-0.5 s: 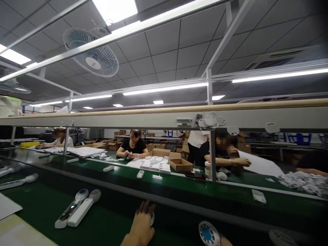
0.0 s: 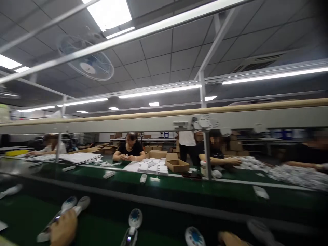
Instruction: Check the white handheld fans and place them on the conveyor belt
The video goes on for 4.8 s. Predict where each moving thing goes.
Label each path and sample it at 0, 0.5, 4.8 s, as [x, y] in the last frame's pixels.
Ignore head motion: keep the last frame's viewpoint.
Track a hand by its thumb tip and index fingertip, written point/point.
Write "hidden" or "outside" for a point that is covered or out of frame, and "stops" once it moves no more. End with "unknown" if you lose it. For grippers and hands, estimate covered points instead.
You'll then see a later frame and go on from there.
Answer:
white handheld fan with blue center: [91, 202] [112, 188] hidden

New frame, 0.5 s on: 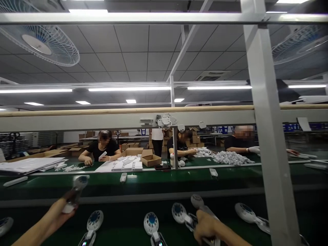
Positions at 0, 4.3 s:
left hand: [83, 190]/[83, 191] [149, 220]/[147, 218]
right hand: [188, 215]/[190, 219] [182, 205]/[182, 206]

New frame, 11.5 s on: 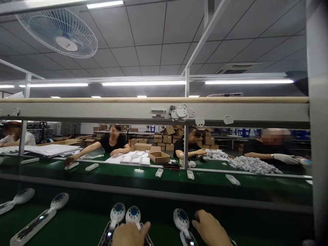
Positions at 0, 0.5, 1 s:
white handheld fan with blue center: [136, 223] [133, 217] [138, 201]
left hand: [145, 222]/[137, 230] [133, 229]/[131, 213] [142, 196]/[139, 187]

